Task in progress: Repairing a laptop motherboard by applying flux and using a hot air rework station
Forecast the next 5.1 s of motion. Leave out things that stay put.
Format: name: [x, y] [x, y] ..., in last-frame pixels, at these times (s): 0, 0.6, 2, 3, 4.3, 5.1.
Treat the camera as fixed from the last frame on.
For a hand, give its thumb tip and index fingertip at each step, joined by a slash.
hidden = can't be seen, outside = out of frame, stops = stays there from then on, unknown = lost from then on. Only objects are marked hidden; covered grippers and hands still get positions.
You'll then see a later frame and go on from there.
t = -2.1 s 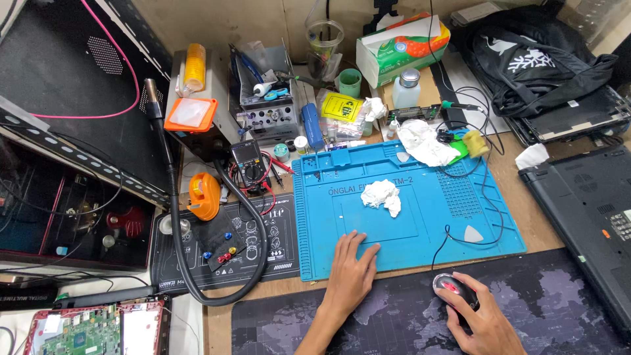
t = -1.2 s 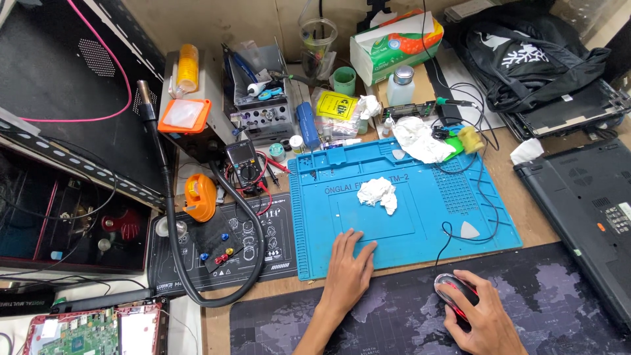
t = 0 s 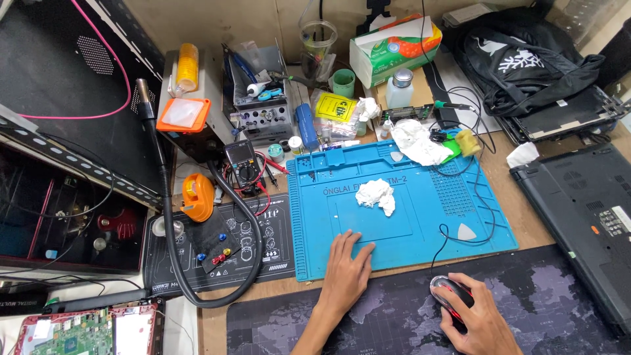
red laptop lid cover: [87, 335] [87, 335] [87, 335] [87, 335] [87, 335] outside
left hand: [368, 257]/[372, 245] [369, 257]/[373, 245] [346, 259]/[350, 245] [346, 259]/[350, 244] outside outside
right hand: [444, 311]/[435, 288] [445, 312]/[435, 289] [437, 310]/[428, 289] [442, 306]/[430, 288] outside outside

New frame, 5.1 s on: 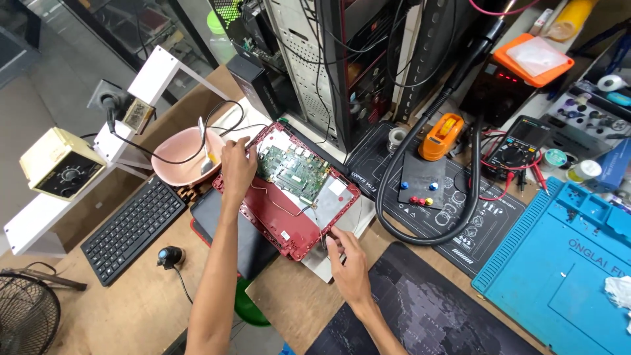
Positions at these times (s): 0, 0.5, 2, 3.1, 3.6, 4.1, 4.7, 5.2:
red laptop lid cover: [288, 191] [292, 196] [465, 287] [396, 258] [312, 199] [288, 183] [285, 190] [285, 190]
green laptop motherboard: [293, 170] [293, 170] [474, 262] [487, 327] [348, 250] [314, 227] [378, 219] [449, 222]
left hand: [252, 146]/[248, 138] [256, 153]/[256, 144] [419, 227]/[410, 216] [352, 189]/[346, 202] [274, 150]/[277, 159] [257, 134]/[258, 135] [309, 171]/[319, 177] [436, 236]/[438, 215]
right hand: [329, 240]/[330, 226] [331, 232]/[339, 219] [481, 277]/[548, 271] [526, 297]/[492, 294] [398, 239]/[385, 227] [359, 218]/[360, 212] [436, 230]/[438, 223] [516, 256]/[518, 248]

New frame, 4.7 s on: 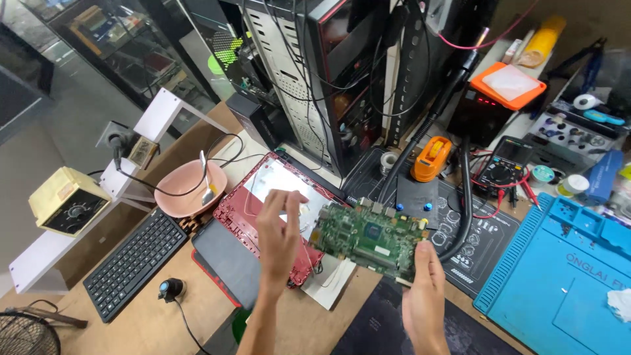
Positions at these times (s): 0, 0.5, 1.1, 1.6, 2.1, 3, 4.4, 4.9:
green laptop motherboard: [370, 240] [434, 240] [486, 266] [521, 308] [525, 315] [525, 317] [531, 320] [522, 306]
small crumpled white tissue: [621, 304] [621, 304] [621, 304] [621, 304] outside outside stops
black board holder plate with colored pins: [416, 200] [416, 200] [416, 200] [416, 200] [416, 200] [418, 206] outside outside
left hand: [296, 197]/[308, 201] [418, 253]/[420, 232] [479, 267]/[477, 235] [494, 279]/[488, 260] [493, 283]/[487, 257] [409, 205]/[405, 190] [503, 350]/[545, 295] [496, 332]/[537, 276]
right hand: [424, 248]/[427, 241] [499, 270]/[505, 262] [570, 305]/[566, 295] outside outside [423, 219]/[443, 211] outside outside

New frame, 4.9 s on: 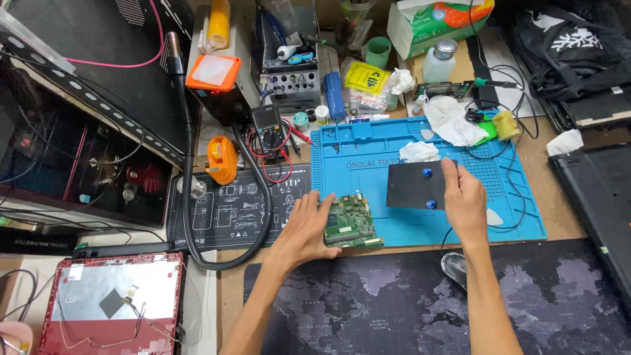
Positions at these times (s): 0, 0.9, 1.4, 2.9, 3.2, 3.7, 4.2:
green laptop motherboard: [340, 224] [338, 208] [333, 210] [332, 212] [331, 209] [336, 209] [337, 210]
black board holder plate with colored pins: [418, 186] [372, 199] stops
left hand: [336, 256]/[333, 197] [333, 235]/[334, 184] [368, 231]/[360, 198] [373, 232]/[362, 203] [373, 231]/[360, 200] [332, 207]/[324, 195] [329, 208]/[327, 199]
right hand: [452, 159]/[451, 195] [406, 175]/[398, 169] [375, 187]/[372, 185] [372, 189]/[372, 187] [379, 189]/[371, 180] [382, 188]/[371, 181] [387, 176]/[391, 179]

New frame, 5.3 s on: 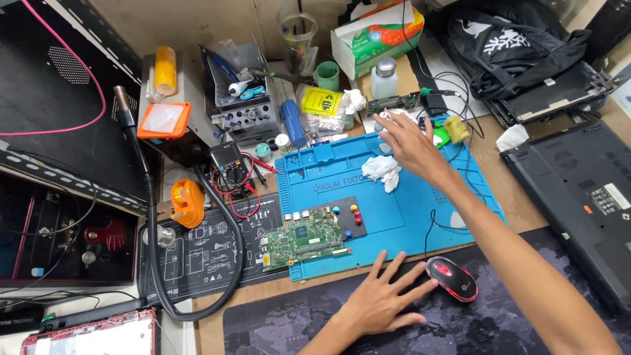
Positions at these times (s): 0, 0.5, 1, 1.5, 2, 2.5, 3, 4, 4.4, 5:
black wired computer mouse: [452, 278] [475, 276] [494, 274] stops
small needle-tip flux bottle: [383, 120] [387, 153] [333, 221] [333, 225] [364, 209] [358, 206] [351, 209] stops
left hand: [424, 322]/[437, 281] [462, 298]/[436, 288] [315, 217]/[317, 205] [311, 216]/[312, 217] [323, 242]/[316, 227] [332, 244]/[330, 233] [334, 246]/[332, 232] [332, 242]/[320, 223] stops
right hand: [383, 134]/[375, 117] [374, 162]/[374, 145] [332, 228]/[332, 202] [335, 232]/[336, 220] [364, 215]/[367, 203] [359, 210]/[358, 200] [349, 211]/[352, 205] [347, 211]/[349, 208] stops

